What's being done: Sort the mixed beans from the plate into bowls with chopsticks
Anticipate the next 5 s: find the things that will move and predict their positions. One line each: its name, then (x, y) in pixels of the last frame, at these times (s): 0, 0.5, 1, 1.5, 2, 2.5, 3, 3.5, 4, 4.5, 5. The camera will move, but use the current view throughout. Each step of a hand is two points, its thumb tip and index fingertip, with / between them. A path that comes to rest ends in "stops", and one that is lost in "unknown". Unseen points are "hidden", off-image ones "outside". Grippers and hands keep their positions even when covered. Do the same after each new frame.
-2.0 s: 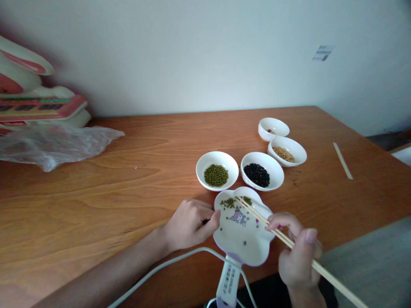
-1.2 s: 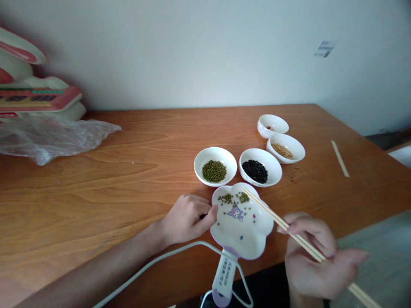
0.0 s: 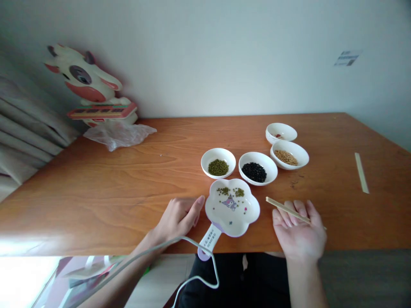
flower-shaped white and purple plate with handle: (232, 208) (232, 207) (229, 210) (226, 217) (226, 219) (224, 219) (221, 218) (225, 210) stops
pair of wooden chopsticks: (294, 213) (290, 213) (290, 212) (291, 212) (289, 213) (280, 244) (276, 238) (277, 227) (281, 170) (281, 176) (262, 192)
left hand: (202, 199)/(194, 224) (217, 231)/(210, 250) (214, 232)/(203, 253) (201, 223)/(194, 248) (196, 223)/(188, 247) (195, 221)/(190, 246) (193, 220)/(190, 244) (205, 223)/(195, 239) (214, 182)/(203, 192) (213, 187)/(203, 197) (212, 188)/(202, 199)
right hand: (307, 199)/(304, 218) (302, 199)/(300, 219) (302, 199)/(301, 218) (302, 199)/(302, 218) (301, 199)/(298, 218) (310, 235)/(279, 241) (295, 223)/(271, 232) (293, 213)/(271, 221) (278, 148)/(260, 172) (298, 159)/(271, 180) (259, 176)/(246, 196)

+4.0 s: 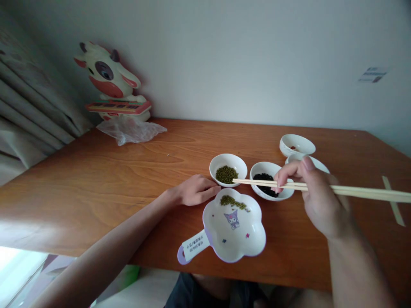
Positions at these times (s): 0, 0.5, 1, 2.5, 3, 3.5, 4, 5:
pair of wooden chopsticks: (310, 187) (306, 194) (281, 210) (271, 219) (290, 202) (344, 255) (335, 264) (307, 252)
left hand: (222, 191)/(208, 200) (219, 196)/(207, 205) (218, 197)/(206, 208) (218, 197)/(206, 206) (216, 198)/(204, 206) (214, 196)/(200, 207) (214, 197)/(201, 209) (210, 203)/(199, 215)
right hand: (308, 160)/(279, 186) (330, 176)/(291, 198) (279, 190)/(260, 213) (297, 205)/(262, 225) (327, 188)/(272, 193) (390, 235)/(312, 242) (376, 247)/(305, 251) (326, 230)/(281, 240)

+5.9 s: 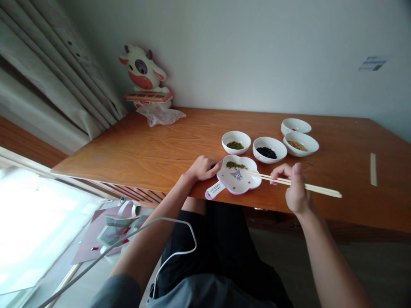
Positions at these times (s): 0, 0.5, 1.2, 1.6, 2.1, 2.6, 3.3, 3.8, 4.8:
pair of wooden chopsticks: (290, 183) (286, 183) (285, 180) (286, 150) (277, 152) (278, 165) (278, 164) (278, 162) (285, 161)
left hand: (222, 164)/(213, 173) (222, 164)/(213, 173) (223, 165)/(213, 174) (222, 165)/(213, 175) (219, 168)/(212, 180) stops
right hand: (300, 166)/(274, 182) (294, 170)/(271, 181) (297, 166)/(271, 180) (305, 134)/(271, 147) (285, 137)/(267, 160) (281, 154)/(266, 172) (280, 153)/(265, 172) (282, 150)/(266, 170) (291, 149)/(275, 169)

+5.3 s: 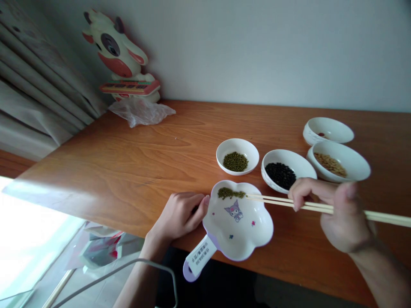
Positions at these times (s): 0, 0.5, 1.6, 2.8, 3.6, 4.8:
pair of wooden chopsticks: (324, 208) hidden (299, 218) hidden (299, 217) (293, 217)

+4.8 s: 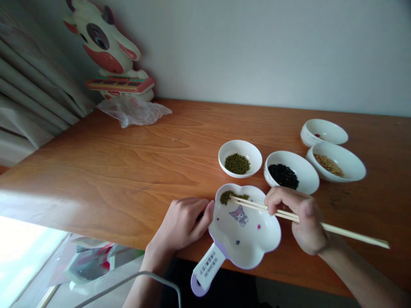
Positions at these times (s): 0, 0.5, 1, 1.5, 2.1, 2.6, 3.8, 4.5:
pair of wooden chopsticks: (303, 221) (312, 223) (312, 221) (317, 221) (294, 227) (300, 226) (307, 221) (319, 188)
right hand: (312, 205)/(275, 218) (328, 212)/(282, 223) (326, 214)/(284, 221) (336, 208)/(287, 221) (262, 222)/(273, 232) (287, 210)/(267, 225) (306, 202)/(272, 220) (330, 165)/(293, 184)

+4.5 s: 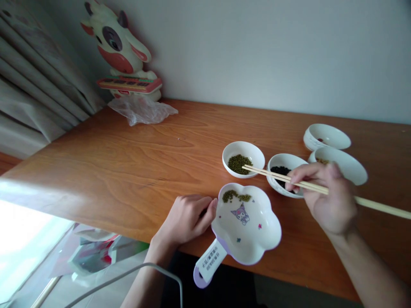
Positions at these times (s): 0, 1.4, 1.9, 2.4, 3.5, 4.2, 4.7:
pair of wooden chopsticks: (320, 189) (299, 219) (310, 209) (314, 183) (299, 179) (305, 194) (317, 204)
right hand: (331, 167)/(295, 185) (276, 211)/(260, 224) (345, 277)/(272, 191) (320, 225)/(281, 176) (316, 166)/(313, 186) (311, 188)/(318, 205) (318, 195)/(328, 216)

